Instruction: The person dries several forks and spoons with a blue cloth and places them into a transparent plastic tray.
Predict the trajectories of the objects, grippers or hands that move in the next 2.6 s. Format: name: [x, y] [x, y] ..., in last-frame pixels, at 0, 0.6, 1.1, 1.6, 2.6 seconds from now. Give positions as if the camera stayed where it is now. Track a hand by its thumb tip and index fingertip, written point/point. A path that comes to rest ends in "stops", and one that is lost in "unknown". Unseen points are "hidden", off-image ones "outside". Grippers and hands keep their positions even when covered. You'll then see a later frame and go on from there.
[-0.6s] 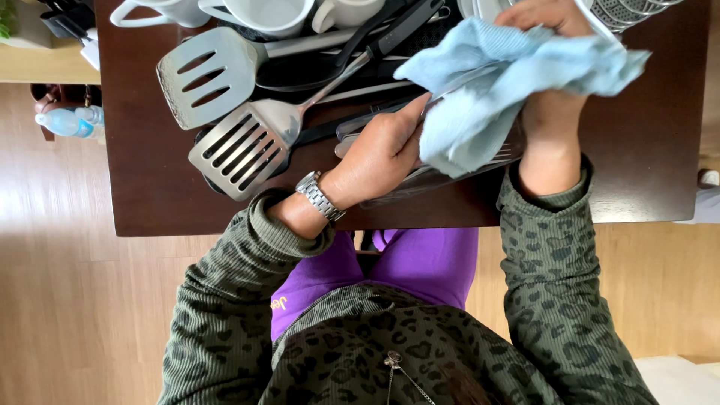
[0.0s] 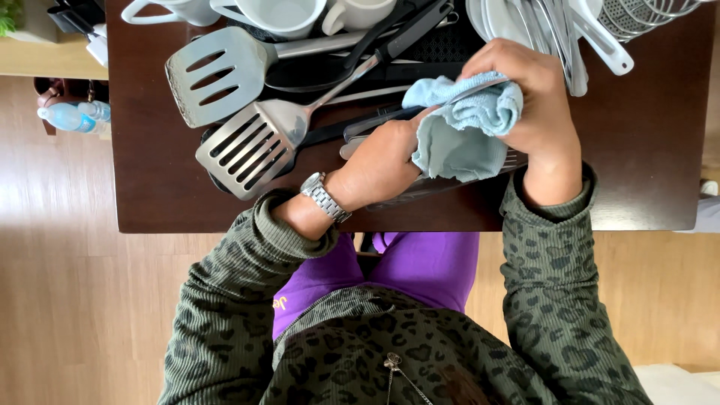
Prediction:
light blue cloth: [467, 126] [470, 114] [477, 91] [465, 125] [452, 147]
metal spoons: [452, 98] [458, 66] [450, 80] [442, 93] [361, 68]
left hand: [418, 156]/[453, 111] [427, 119]/[448, 113] [424, 111]/[440, 83] [432, 127]/[438, 127] [417, 109]/[412, 59]
right hand: [451, 93]/[461, 91] [467, 73]/[484, 50] [468, 91]/[477, 68] [470, 86]/[477, 60] [439, 136]/[441, 115]

